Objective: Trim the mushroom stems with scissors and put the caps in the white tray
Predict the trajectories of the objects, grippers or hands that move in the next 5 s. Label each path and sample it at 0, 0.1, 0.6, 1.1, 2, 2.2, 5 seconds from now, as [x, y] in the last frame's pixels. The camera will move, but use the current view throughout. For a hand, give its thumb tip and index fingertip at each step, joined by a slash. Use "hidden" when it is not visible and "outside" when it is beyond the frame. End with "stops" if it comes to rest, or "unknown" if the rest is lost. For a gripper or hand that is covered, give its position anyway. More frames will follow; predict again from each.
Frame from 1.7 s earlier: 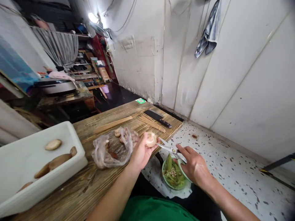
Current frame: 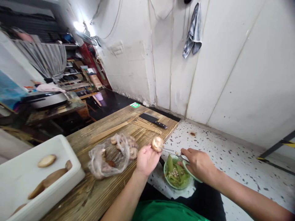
scissors with pale green handles: [178, 155] [178, 154] [184, 150] [180, 146] [185, 153] [188, 150] hidden
shiitake mushroom: [157, 144] [157, 148] [158, 144] [159, 141] [163, 147] [162, 144] [19, 198]
left hand: [152, 142]/[157, 137] [152, 141]/[159, 138] [154, 143]/[156, 134] [157, 140]/[156, 131] [161, 143]/[161, 137] [162, 144]/[159, 136] [113, 150]/[111, 148]
right hand: [180, 161]/[183, 156] [181, 160]/[184, 155] [189, 154]/[187, 147] [183, 153]/[183, 142] [189, 157]/[192, 155] [181, 155]/[185, 155] unknown

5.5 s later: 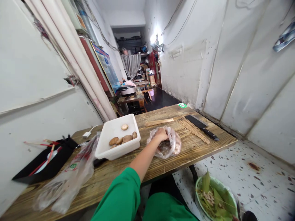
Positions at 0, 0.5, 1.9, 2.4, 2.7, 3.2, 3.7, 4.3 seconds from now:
scissors with pale green handles: hidden hidden [233, 177] [263, 181] [270, 180] [235, 173] [234, 174] [269, 188]
shiitake mushroom: hidden [179, 142] [215, 160] [229, 174] [216, 152] [217, 149] [221, 148] [226, 157]
left hand: [169, 140]/[167, 135] [181, 144]/[176, 137] [211, 152]/[212, 149] [230, 161]/[237, 169] [212, 147]/[218, 144] [208, 139]/[217, 139] [211, 141]/[221, 140] [219, 145]/[227, 149]

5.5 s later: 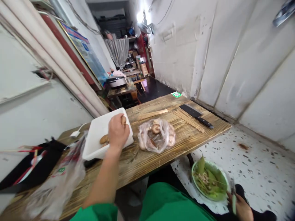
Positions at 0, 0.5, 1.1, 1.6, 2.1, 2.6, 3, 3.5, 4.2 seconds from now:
scissors with pale green handles: hidden hidden [229, 184] [235, 178] [233, 178] [242, 179] [252, 191] [255, 188] [249, 187]
shiitake mushroom: hidden hidden [172, 136] [209, 159] [211, 161] [218, 166] [221, 162] [224, 160] [227, 161]
left hand: [129, 125]/[127, 116] [158, 132]/[157, 129] [179, 138]/[173, 130] [207, 154]/[210, 152] [209, 156]/[209, 152] [218, 160]/[220, 160] [219, 166]/[222, 156] [221, 162]/[218, 151] [223, 158]/[220, 147]

